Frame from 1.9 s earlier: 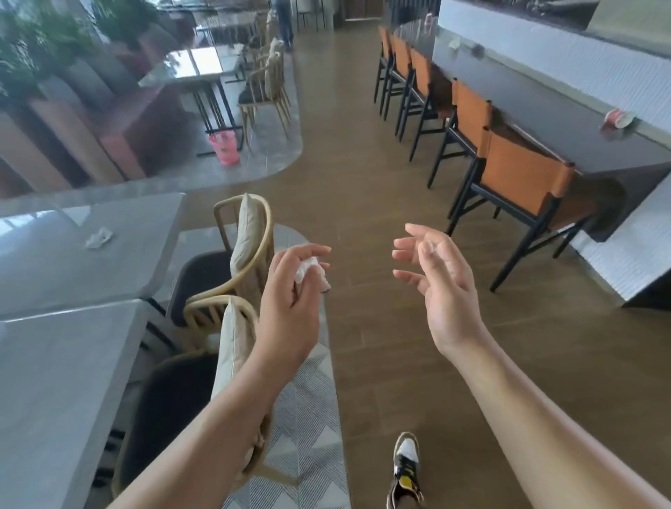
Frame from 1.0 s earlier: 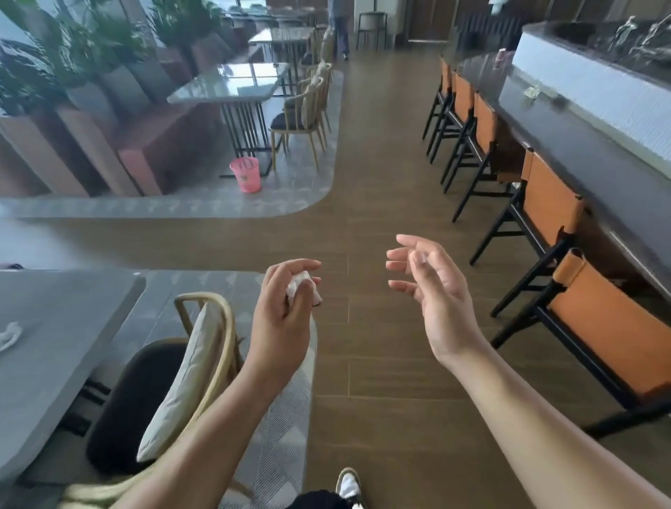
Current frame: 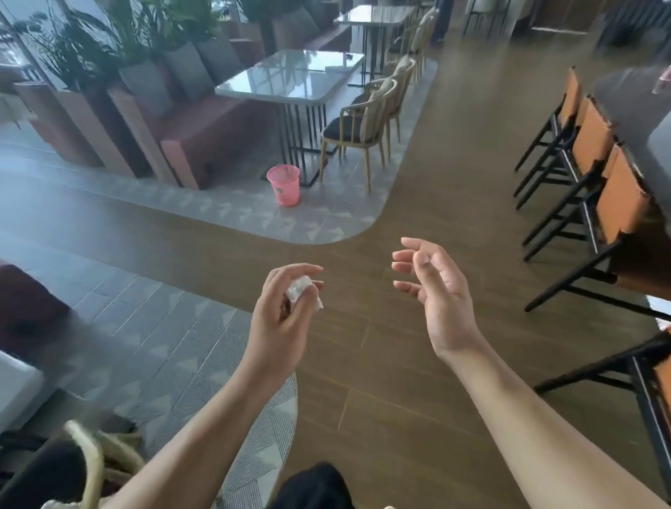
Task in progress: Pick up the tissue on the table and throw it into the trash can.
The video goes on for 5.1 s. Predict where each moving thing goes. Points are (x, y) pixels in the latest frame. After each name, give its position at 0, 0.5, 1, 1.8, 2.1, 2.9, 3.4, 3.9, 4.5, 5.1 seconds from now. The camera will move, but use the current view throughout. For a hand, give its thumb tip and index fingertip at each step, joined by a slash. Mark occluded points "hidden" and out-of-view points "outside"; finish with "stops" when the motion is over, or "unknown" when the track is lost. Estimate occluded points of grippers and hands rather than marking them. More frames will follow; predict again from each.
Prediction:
crumpled white tissue: (303, 291) (277, 196) (272, 143) (289, 92) (280, 83) (274, 85) (279, 131) (282, 165) (290, 168) (290, 168)
left hand: (311, 286)/(325, 273) (277, 173)/(282, 158) (274, 116)/(278, 102) (294, 67)/(297, 56) (283, 60)/(285, 51) (277, 60)/(277, 54) (279, 109)/(279, 103) (281, 145)/(281, 142) (282, 148)/(282, 146) (284, 97)/(282, 93)
right hand: (418, 252)/(401, 241) (332, 128)/(325, 132) (311, 84)/(307, 90) (321, 39)/(316, 46) (310, 36)/(307, 43) (296, 39)/(293, 44) (293, 98)/(291, 100) (294, 127)/(293, 132) (298, 130)/(296, 133) (300, 93)/(298, 98)

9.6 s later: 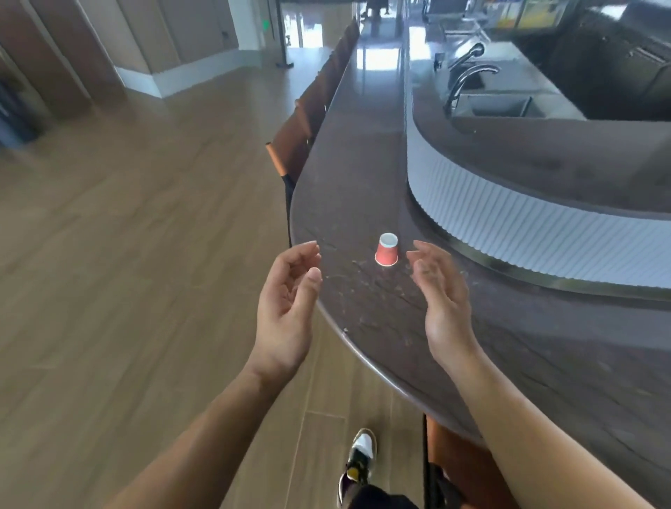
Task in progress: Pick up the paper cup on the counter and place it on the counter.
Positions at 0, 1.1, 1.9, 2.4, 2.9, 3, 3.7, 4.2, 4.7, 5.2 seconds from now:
red paper cup: (387, 250) (387, 250) (389, 244) (421, 232) (514, 357) (550, 421) hidden hidden hidden hidden
left hand: (313, 268)/(317, 248) (334, 193)/(339, 189) (323, 198)/(327, 194) (363, 189)/(374, 181) (471, 256)/(501, 252) (503, 291)/(541, 290) unknown
right hand: (415, 264)/(411, 251) (377, 232)/(397, 221) (376, 242)/(396, 236) (405, 227)/(434, 216) (490, 327)/(553, 339) (526, 384)/(601, 407) unknown

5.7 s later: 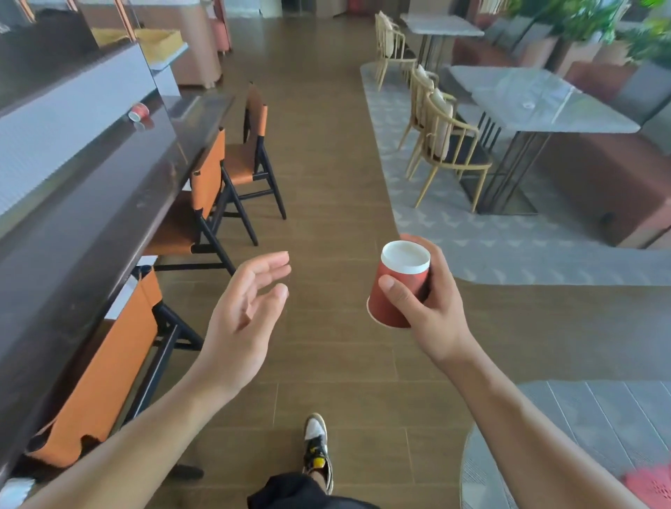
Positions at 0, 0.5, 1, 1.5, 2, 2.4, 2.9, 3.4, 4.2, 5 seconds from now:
red paper cup: (398, 283) (374, 136) (388, 76) (382, 49) (350, 23) (334, 16) outside outside outside outside
left hand: (281, 287)/(287, 257) (299, 128)/(302, 118) (338, 71)/(335, 69) (336, 48)/(336, 44) (313, 23)/(312, 21) (302, 18)/(300, 16) (293, 3)/(290, 0) outside outside outside
right hand: (384, 281)/(399, 240) (364, 127)/(376, 116) (382, 68)/(388, 63) (376, 43)/(381, 42) (345, 18)/(350, 15) (330, 13)/(333, 8) outside outside outside outside

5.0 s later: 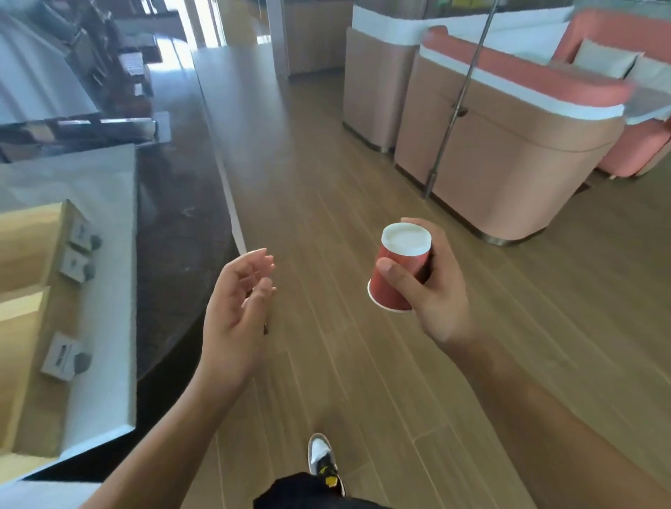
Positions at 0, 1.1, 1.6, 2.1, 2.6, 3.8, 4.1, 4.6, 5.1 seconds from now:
red paper cup: (399, 267) (289, 77) (263, 53) (238, 29) (218, 16) (136, 9) (125, 15) (118, 50) (126, 73)
left hand: (262, 279)/(266, 254) (236, 65)/(230, 57) (218, 38)/(213, 33) (199, 17)/(196, 12) (189, 15)/(185, 8) (139, 18)/(129, 20) (135, 20)/(126, 21) (133, 29)/(125, 32) (135, 33)/(127, 36)
right hand: (383, 263)/(401, 224) (279, 57)/(283, 49) (254, 37)/(256, 27) (229, 14)/(231, 7) (213, 9)/(210, 2) (135, 18)/(124, 8) (123, 29)/(111, 16) (118, 65)/(104, 56) (128, 86)/(115, 79)

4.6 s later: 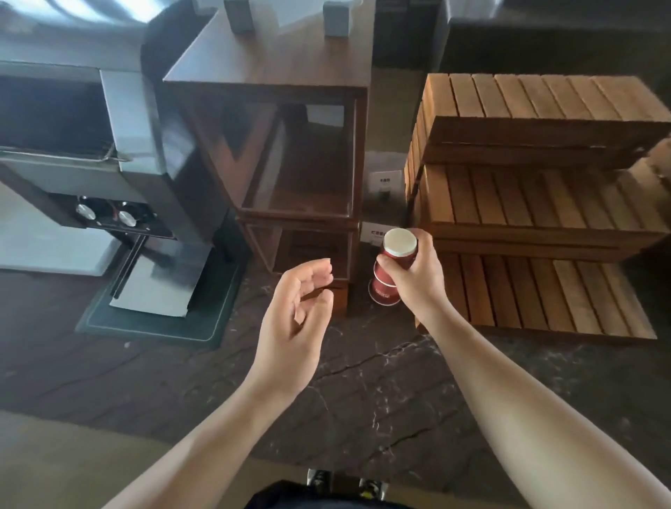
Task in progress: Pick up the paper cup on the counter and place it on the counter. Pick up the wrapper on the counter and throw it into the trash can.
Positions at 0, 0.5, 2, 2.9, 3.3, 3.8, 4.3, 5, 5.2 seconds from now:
red paper cup: (395, 257) (386, 277) (219, 432) hidden hidden hidden hidden hidden hidden
left hand: (325, 292)/(328, 267) (325, 296)/(325, 272) outside outside outside outside outside outside outside
right hand: (374, 259)/(405, 230) (370, 280)/(394, 255) outside outside outside outside outside outside outside

